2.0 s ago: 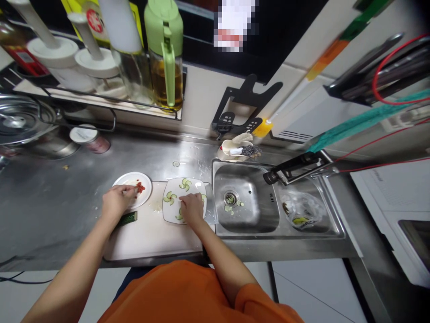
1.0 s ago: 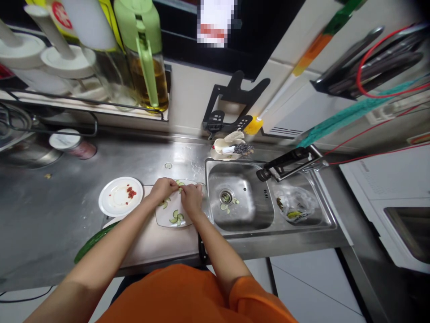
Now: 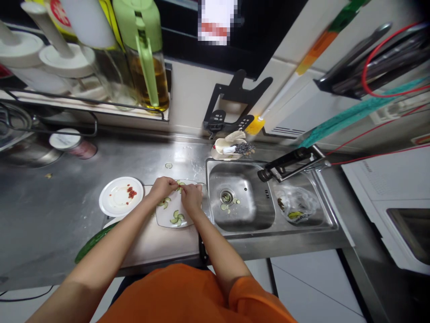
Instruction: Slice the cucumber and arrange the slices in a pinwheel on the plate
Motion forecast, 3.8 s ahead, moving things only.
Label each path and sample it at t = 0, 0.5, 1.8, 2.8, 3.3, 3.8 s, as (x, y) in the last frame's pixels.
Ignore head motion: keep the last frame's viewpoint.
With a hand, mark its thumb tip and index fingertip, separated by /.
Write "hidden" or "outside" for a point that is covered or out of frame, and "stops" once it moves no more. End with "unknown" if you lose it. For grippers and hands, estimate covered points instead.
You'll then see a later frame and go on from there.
left hand: (177, 186)/(177, 187) (177, 185)/(177, 186) (165, 189)/(165, 189) (134, 191)/(134, 191) (191, 199)/(191, 199) (193, 201)/(194, 202)
right hand: (184, 189)/(180, 186) (184, 188)/(180, 186) (186, 190)/(181, 186) (193, 202)/(189, 199) (201, 207)/(197, 204) (200, 205)/(196, 202)

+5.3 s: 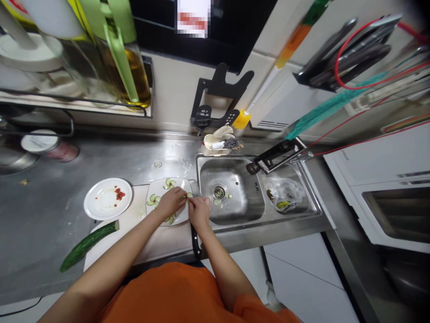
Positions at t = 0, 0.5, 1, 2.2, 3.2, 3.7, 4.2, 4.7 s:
left hand: (184, 198)/(186, 196) (184, 200)/(185, 198) (184, 199)/(186, 197) (185, 197)/(186, 197) (185, 198)/(187, 196) (185, 197)/(186, 196) (169, 199)/(171, 197) (111, 206)/(113, 203)
right hand: (191, 201)/(187, 199) (190, 201)/(186, 199) (190, 200)/(186, 199) (191, 201)/(187, 199) (191, 202)/(187, 199) (191, 201)/(187, 199) (191, 203)/(187, 201) (183, 210)/(179, 209)

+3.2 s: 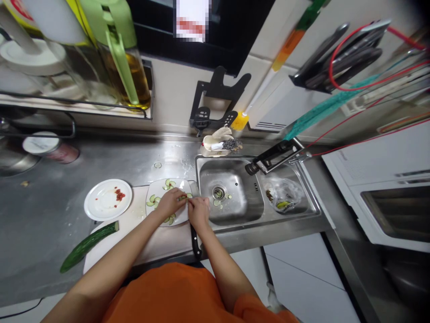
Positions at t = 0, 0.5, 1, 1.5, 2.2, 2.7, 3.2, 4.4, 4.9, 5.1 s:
left hand: (185, 198)/(187, 196) (184, 198)/(185, 197) (169, 200)/(170, 198) (111, 206)/(113, 204) (121, 206)/(122, 205) (165, 218)/(166, 219) (167, 216)/(168, 218) (165, 217)/(167, 217) (145, 222)/(143, 213) (151, 220)/(148, 213)
right hand: (190, 202)/(186, 200) (190, 202)/(187, 200) (190, 204)/(187, 202) (182, 210)/(179, 209) (182, 214)/(178, 213) (175, 219)/(172, 217) (173, 220)/(169, 218) (175, 220)/(172, 217) (195, 215)/(193, 210) (194, 214)/(192, 209)

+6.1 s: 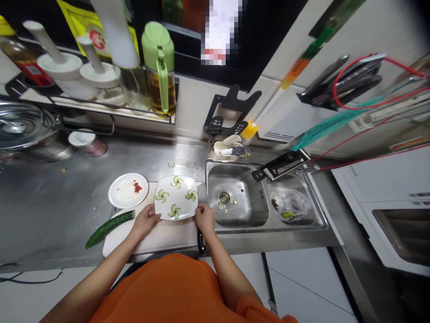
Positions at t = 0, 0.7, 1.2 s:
right hand: (199, 210)/(196, 206) (190, 210)/(192, 205) (184, 207)/(186, 199)

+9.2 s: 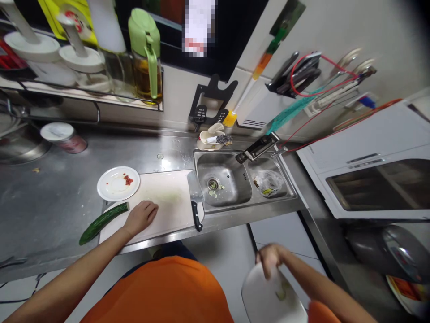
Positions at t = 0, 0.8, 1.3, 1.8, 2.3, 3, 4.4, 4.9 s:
long green cucumber: (103, 221) (103, 221) (103, 221) (103, 221) (103, 221) (103, 221) (157, 203) (154, 204)
black-handled kitchen knife: (194, 202) (194, 202) (194, 202) (194, 202) (194, 202) (194, 202) (181, 198) (178, 200)
leftover cucumber slivers: hidden (173, 167) (169, 166) (169, 168) (181, 163) (186, 164) (193, 184) (193, 184)
left hand: (157, 210)/(158, 209) (158, 208)/(159, 208) (158, 208)/(158, 209) (158, 208)/(159, 209) (157, 208)/(158, 208) (157, 208)/(159, 208) (163, 205)/(164, 196) (166, 206)/(165, 198)

